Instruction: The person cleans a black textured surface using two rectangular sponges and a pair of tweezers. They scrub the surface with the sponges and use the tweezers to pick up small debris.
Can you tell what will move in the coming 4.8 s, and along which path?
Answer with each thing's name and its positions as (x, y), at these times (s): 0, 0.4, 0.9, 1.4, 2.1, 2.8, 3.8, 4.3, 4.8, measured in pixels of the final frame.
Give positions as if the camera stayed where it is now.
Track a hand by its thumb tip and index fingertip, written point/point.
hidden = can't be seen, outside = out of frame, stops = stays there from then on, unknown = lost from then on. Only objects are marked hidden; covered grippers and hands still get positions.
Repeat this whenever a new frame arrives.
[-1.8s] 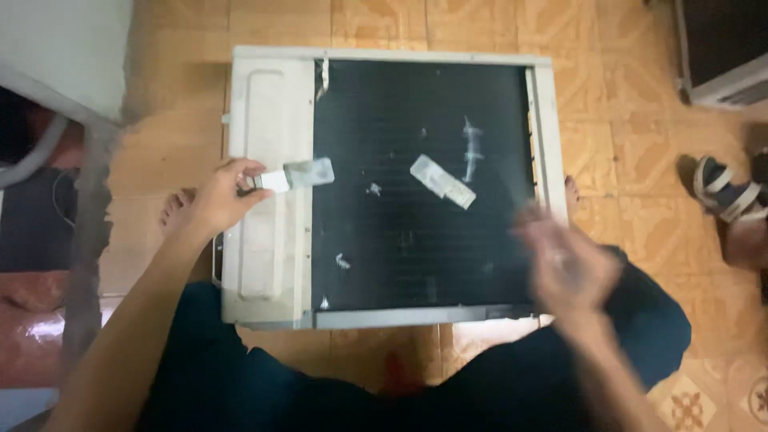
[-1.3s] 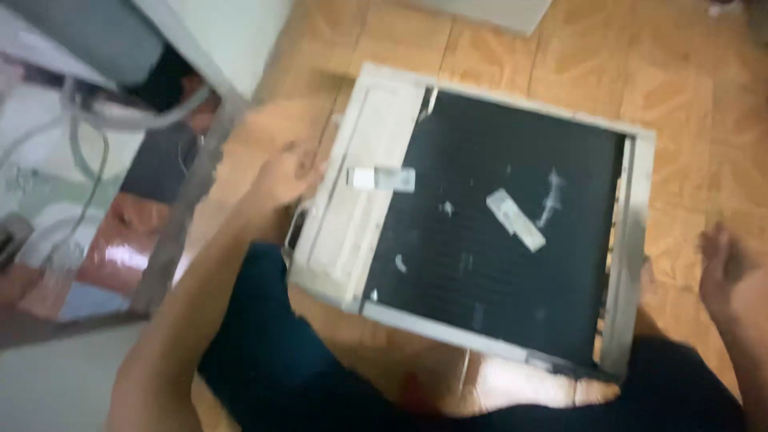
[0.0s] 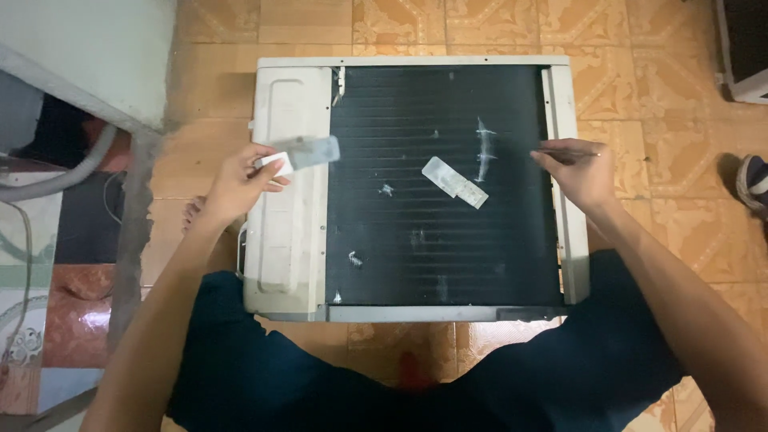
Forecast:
grey rectangular pad with white patch: (296, 156) (291, 160) (289, 164) (290, 165) (279, 162) (291, 182) (284, 193) stops
metal tweezers: (569, 154) (567, 158) (559, 162) (559, 164) (610, 140) (613, 118) hidden hidden (629, 162)
left hand: (281, 163)/(278, 153) (273, 164)/(268, 155) (273, 167)/(270, 158) (275, 168)/(273, 160) (268, 173)/(268, 162) (278, 181)/(277, 175) (201, 216)/(185, 204) (233, 256)/(207, 223) (240, 307)/(231, 260)
right hand: (536, 158)/(542, 145) (541, 157)/(541, 147) (534, 163)/(535, 153) (534, 165)/(534, 155) (589, 117)/(590, 110) (610, 142)/(613, 144) (656, 197)/(662, 195) (638, 195)/(638, 203) (636, 173)/(638, 182)

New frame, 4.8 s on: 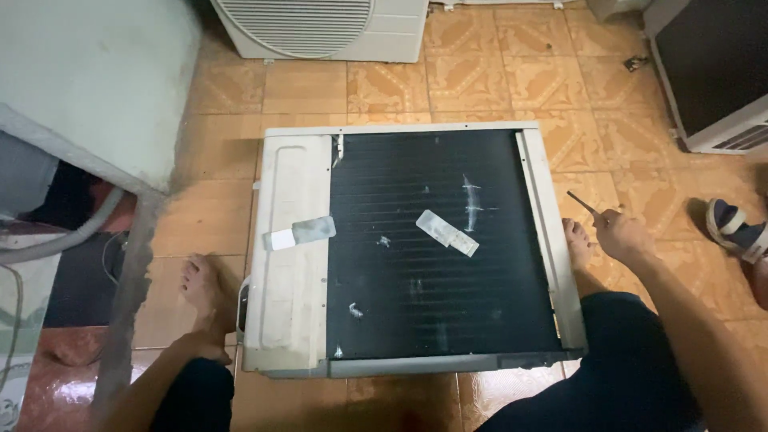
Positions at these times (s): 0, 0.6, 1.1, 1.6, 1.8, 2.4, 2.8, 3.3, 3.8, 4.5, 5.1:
grey rectangular pad with white patch: (299, 233) (299, 233) (299, 233) (299, 233) (299, 233) (299, 233) (299, 224) (295, 229) (248, 206) (276, 236) (269, 234)
metal tweezers: (590, 210) (586, 233) (585, 229) (586, 215) (597, 198) (614, 139) (583, 183) (577, 190) (577, 194) (393, 332) (384, 334)
left hand: (233, 367)/(225, 318) (181, 280)/(182, 286) (223, 308)/(188, 279) (218, 310)/(179, 287) (226, 336)/(222, 330) (268, 256)/(266, 238) (289, 234)/(269, 221) (288, 234)/(286, 230) (241, 209)/(263, 201) (306, 224)/(314, 211) (300, 225)/(309, 215)
right hand: (598, 219)/(602, 227) (587, 234)/(592, 247) (594, 241)/(593, 246) (595, 231)/(596, 225) (604, 207)/(608, 207) (615, 155)/(598, 151) (553, 185)/(553, 183) (543, 196)/(545, 192) (542, 199)/(541, 196) (380, 326)/(381, 321) (366, 323)/(368, 323)

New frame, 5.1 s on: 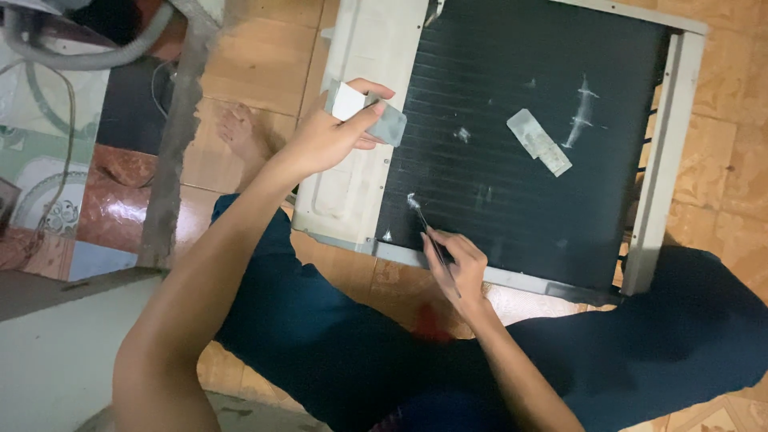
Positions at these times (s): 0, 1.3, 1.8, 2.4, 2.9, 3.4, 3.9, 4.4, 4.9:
grey rectangular pad with white patch: (366, 113) (289, 106) (329, 114) (355, 100) (360, 185) (360, 184) (366, 184) (372, 181) (371, 170)
worn grey rectangular pad with notched edge: (539, 142) (539, 142) (529, 151) (532, 153) (536, 164) (462, 225) (462, 211) (463, 213) (474, 212)
metal tweezers: (437, 248) (349, 157) (329, 170) stops
left hand: (380, 105)/(392, 93) (315, 103)/(317, 93) (337, 115)/(342, 103) (341, 110)/(348, 99) (369, 210)/(371, 191) (367, 208)/(377, 193) (370, 207)/(380, 194) (369, 204)/(379, 191) (369, 195)/(378, 183)
right hand: (423, 234)/(425, 234) (353, 167)/(343, 144) (519, 169)/(552, 159) (529, 170)/(543, 170) (553, 188)/(548, 185) (463, 213)/(464, 229) (454, 215)/(463, 217) (456, 213)/(454, 227) (455, 225)/(454, 212)

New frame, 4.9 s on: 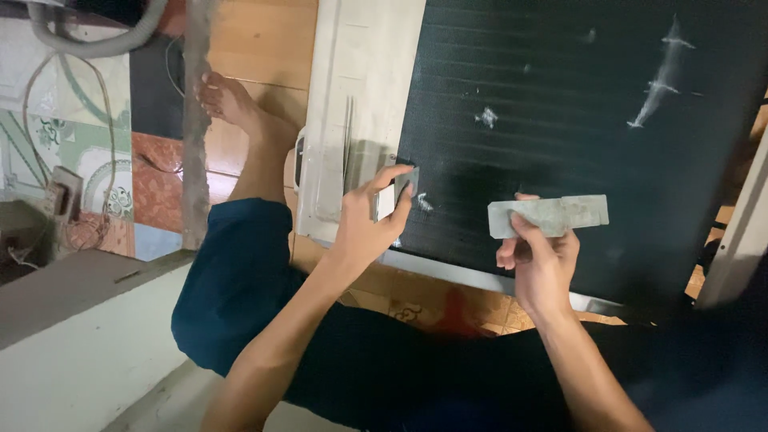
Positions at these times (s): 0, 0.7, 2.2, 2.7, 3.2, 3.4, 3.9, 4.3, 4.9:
grey rectangular pad with white patch: (395, 196) (397, 197) (411, 202) (412, 209) (412, 212) (416, 209) (419, 207) stops
worn grey rectangular pad with notched edge: (547, 216) (545, 218) (500, 215) (476, 200) (464, 197) (450, 196) (431, 195) (428, 199) (442, 208)
left hand: (405, 185)/(415, 171) (407, 188)/(415, 174) (413, 197)/(419, 173) (415, 200)/(425, 185) (418, 217)/(427, 184) (416, 217)/(427, 183) (413, 216)/(428, 184) (407, 221)/(427, 193) (417, 214)/(428, 190)
right hand: (519, 220)/(520, 197) (516, 224)/(517, 204) (490, 212)/(478, 194) (451, 201)/(460, 181) (443, 204)/(449, 187) (434, 199)/(443, 177) (429, 189)/(428, 178) (429, 193)/(427, 179) (433, 204)/(424, 191)

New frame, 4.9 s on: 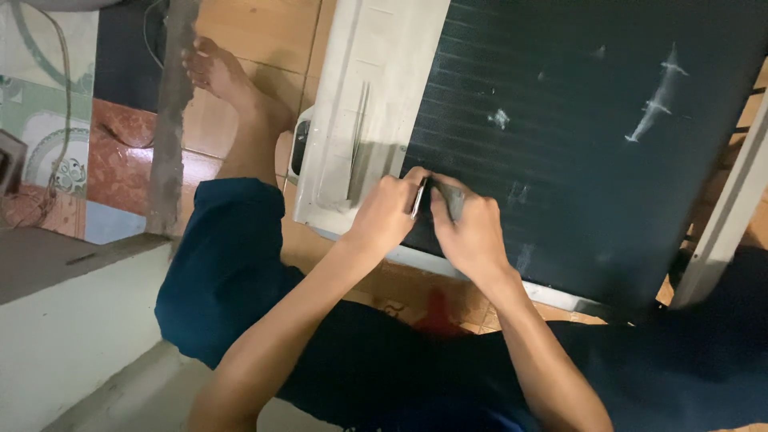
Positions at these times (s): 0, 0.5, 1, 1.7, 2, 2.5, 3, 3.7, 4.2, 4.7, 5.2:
grey rectangular pad with white patch: (418, 197) (414, 196) (415, 197) (333, 140) (313, 122) (346, 113) (428, 188) (362, 102) (364, 104) stops
worn grey rectangular pad with notched edge: (449, 197) (467, 207) (569, 193) (607, 171) (600, 171) (610, 174) stops
metal tweezers: (358, 140) (358, 140) (358, 140) (358, 140) (358, 140) (362, 139) (405, 187) (468, 256) stops
left hand: (412, 204)/(425, 181) (418, 210)/(425, 178) (419, 210)/(426, 176) (348, 164)/(345, 142) (332, 149)/(342, 147) (365, 150)/(345, 157) (447, 210)/(433, 207) (365, 100)/(345, 98) (366, 102)/(346, 91) stops
right hand: (435, 194)/(425, 181) (464, 202)/(452, 186) (579, 192)/(569, 165) (614, 185)/(633, 178) (605, 192)/(636, 189) (534, 222)/(547, 212) (482, 252)/(485, 229) (451, 237)/(457, 220) (447, 232)/(452, 220) stops

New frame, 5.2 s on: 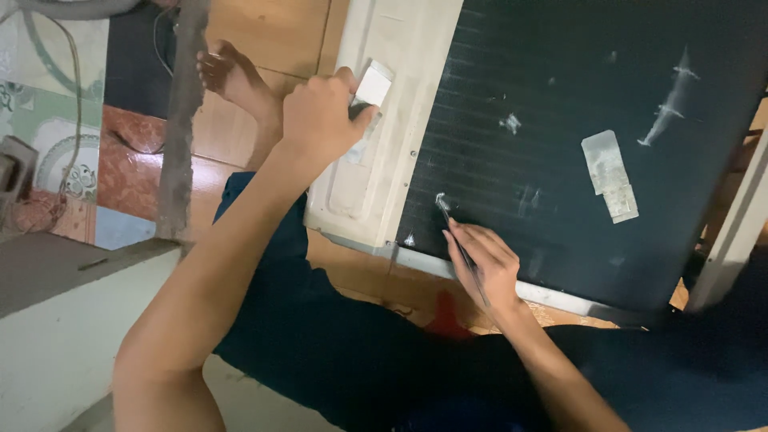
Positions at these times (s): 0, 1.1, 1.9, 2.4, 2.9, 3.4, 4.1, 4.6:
metal tweezers: (466, 254) (463, 255) (462, 252) (461, 253) (456, 253) (452, 253) (442, 255) (440, 256)
right hand: (448, 235)/(451, 223) (447, 234)/(450, 221) (446, 234)/(449, 222) (445, 234)/(448, 220) (442, 229)/(446, 221) (441, 224)/(444, 215) (436, 228)/(437, 216) (436, 227)/(433, 220)

